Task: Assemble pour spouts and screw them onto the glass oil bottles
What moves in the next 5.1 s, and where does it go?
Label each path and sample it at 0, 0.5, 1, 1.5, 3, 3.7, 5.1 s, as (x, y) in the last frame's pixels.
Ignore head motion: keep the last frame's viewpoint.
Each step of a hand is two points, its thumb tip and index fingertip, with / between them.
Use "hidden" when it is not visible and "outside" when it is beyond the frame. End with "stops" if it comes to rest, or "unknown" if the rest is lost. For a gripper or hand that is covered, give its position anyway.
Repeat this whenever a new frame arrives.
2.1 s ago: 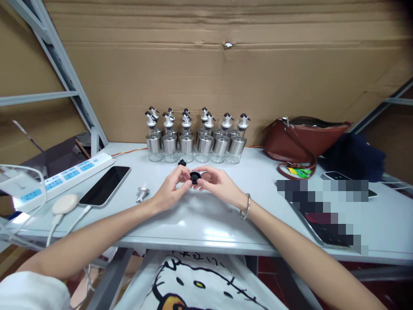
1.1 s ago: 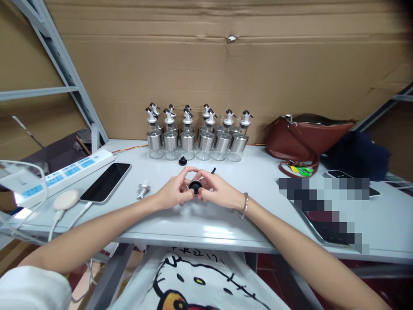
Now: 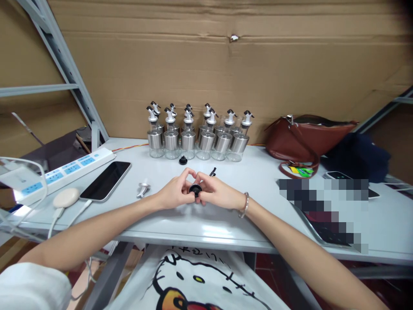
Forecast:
silver pour spout with black stopper: (196, 189) (196, 190) (195, 189) (195, 175) (195, 178) (199, 178) (201, 180)
black spout lever: (212, 172) (212, 172) (212, 172) (212, 172) (212, 172) (211, 178) (204, 169)
left hand: (196, 198)/(196, 182) (195, 199)/(193, 185) (193, 197)/(191, 184) (192, 180)/(190, 172) (194, 188)/(198, 180) (198, 189)/(205, 179) (201, 192)/(206, 185)
right hand: (199, 198)/(197, 188) (199, 199)/(197, 191) (198, 197)/(194, 190) (196, 181)/(196, 172) (218, 168)/(212, 168) (215, 175)/(213, 176) (205, 168)/(201, 167)

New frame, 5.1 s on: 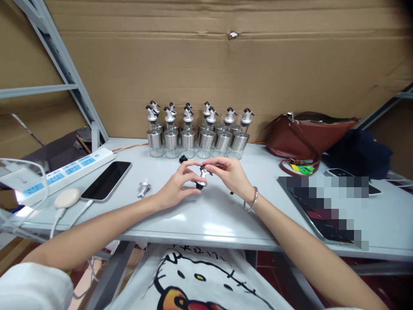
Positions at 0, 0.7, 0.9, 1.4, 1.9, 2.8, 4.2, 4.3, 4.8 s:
silver pour spout with black stopper: (201, 179) (201, 178) (201, 178) (197, 171) (197, 172) (200, 173) (223, 156) (223, 154) (227, 152)
black spout lever: (204, 168) (203, 166) (202, 166) (199, 162) (198, 163) (202, 163) (225, 145) (225, 144) (230, 141)
left hand: (201, 191)/(206, 184) (201, 189)/(205, 180) (201, 189)/(205, 181) (199, 182)/(200, 173) (199, 183)/(199, 174) (201, 185)/(202, 173) (222, 100)/(233, 96) (223, 109)/(234, 108) (225, 100)/(231, 99)
right hand: (205, 167)/(201, 166) (205, 167)/(199, 163) (205, 167)/(203, 165) (197, 183)/(202, 166) (199, 178)/(203, 171) (208, 161)/(200, 173) (224, 144)/(220, 154) (225, 143)/(221, 154) (231, 141)/(222, 152)

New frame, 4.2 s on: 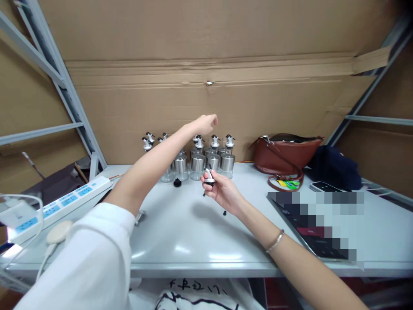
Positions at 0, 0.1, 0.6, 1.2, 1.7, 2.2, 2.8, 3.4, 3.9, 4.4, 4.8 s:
silver pour spout with black stopper: (209, 179) (209, 178) (212, 176) (223, 169) (223, 175) (209, 181) (208, 185) (208, 189) stops
black spout lever: (209, 170) (210, 169) (214, 166) (225, 159) (225, 162) (211, 165) (209, 171) (210, 175) stops
glass oil bottle with steel sleeve: (210, 153) (210, 153) (211, 149) (186, 141) (204, 221) (203, 219) (202, 224) (202, 225) (202, 224) (203, 225) (203, 221)
left hand: (207, 130)/(215, 126) (209, 136)/(218, 135) (210, 130)/(215, 128) (189, 71)/(199, 75) (213, 201)/(207, 171) (212, 205)/(201, 174) (210, 210)/(205, 181) (206, 206)/(203, 191) (205, 206)/(205, 193) (206, 211)/(203, 188) (210, 220)/(200, 183)
right hand: (208, 169)/(207, 178) (209, 168)/(208, 177) (213, 167)/(208, 176) (225, 159)/(219, 167) (231, 166)/(230, 169) (217, 177)/(215, 175) (201, 201)/(204, 187) (201, 199)/(205, 194) (198, 199)/(209, 173) (198, 195)/(203, 173) (202, 199)/(197, 183)

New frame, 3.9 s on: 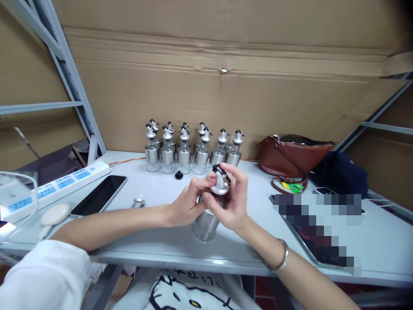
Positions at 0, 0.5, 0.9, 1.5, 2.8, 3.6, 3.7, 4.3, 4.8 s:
silver pour spout with black stopper: (219, 184) (219, 185) (217, 182) (238, 131) (219, 130) stops
black spout lever: (222, 173) (220, 174) (221, 171) (240, 122) (220, 125) stops
glass oil bottle with steel sleeve: (206, 220) (208, 221) (209, 217) (223, 156) (214, 150) (216, 146) stops
silver pour spout body: (139, 203) (139, 203) (139, 203) (139, 203) (139, 203) (181, 208) (195, 209) (198, 200) (199, 190)
left hand: (212, 201)/(214, 189) (212, 207)/(212, 183) (215, 216)/(209, 177) (216, 232)/(234, 212) (219, 237)/(232, 225) (182, 203)/(178, 207) (195, 199)/(190, 206) (197, 190)/(196, 202) (201, 194)/(196, 189)
right hand: (205, 194)/(221, 168) (205, 189)/(215, 167) (209, 195)/(207, 178) (228, 134)/(240, 120) (212, 143)/(211, 131) (221, 164)/(215, 165) (221, 165)/(215, 167) (194, 194)/(200, 195) (199, 186)/(198, 185)

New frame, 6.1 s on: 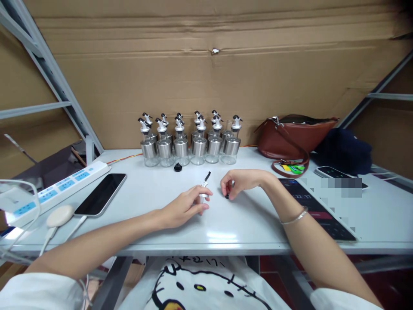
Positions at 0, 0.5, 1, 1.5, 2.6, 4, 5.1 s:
silver pour spout body: (203, 193) (201, 193) (202, 193) (201, 188) (204, 193) (203, 184) (205, 192)
small black spout cap: (227, 196) (207, 179) (208, 183) (208, 184) (210, 190) (215, 179) hidden
black ribbed stopper: (178, 167) (178, 167) (178, 167) (178, 167) (178, 167) (179, 171) (195, 184)
left hand: (207, 205)/(211, 198) (203, 203)/(207, 196) (203, 205)/(207, 200) (201, 206)/(207, 201) (199, 206)/(208, 205) (175, 169)/(180, 163) (185, 184)/(188, 185)
right hand: (230, 202)/(226, 198) (209, 178)/(208, 178) (208, 181)/(210, 182) (210, 188)/(193, 183) (212, 190)/(200, 190) (216, 179)/(207, 178) (201, 184)/(199, 182)

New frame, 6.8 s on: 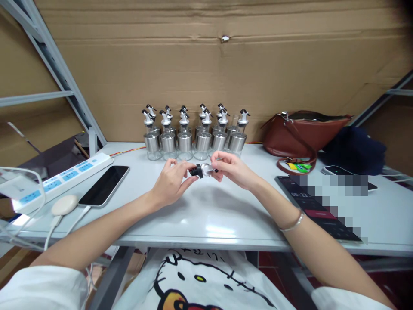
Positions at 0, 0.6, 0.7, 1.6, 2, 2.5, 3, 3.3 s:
silver pour spout body: (207, 171) (213, 170) (211, 172) (206, 178) (203, 180) (202, 175) stops
small black spout cap: (217, 171) (226, 175) (224, 176) (216, 181) (213, 184) hidden hidden hidden
black ribbed stopper: (197, 171) (196, 171) (197, 173) (198, 178) stops
left hand: (196, 176)/(195, 171) (195, 175)/(195, 170) (195, 177)/(196, 170) (196, 181)/(198, 176) (196, 183)/(199, 179) (195, 178)/(196, 176) (200, 185)/(194, 178) (197, 181)/(196, 176)
right hand: (210, 165)/(214, 166) (221, 171)/(220, 167) (219, 172)/(219, 168) (204, 177)/(207, 172) (202, 180)/(204, 175) (201, 173)/(203, 174) (197, 180)/(193, 175) (199, 182)/(196, 174)

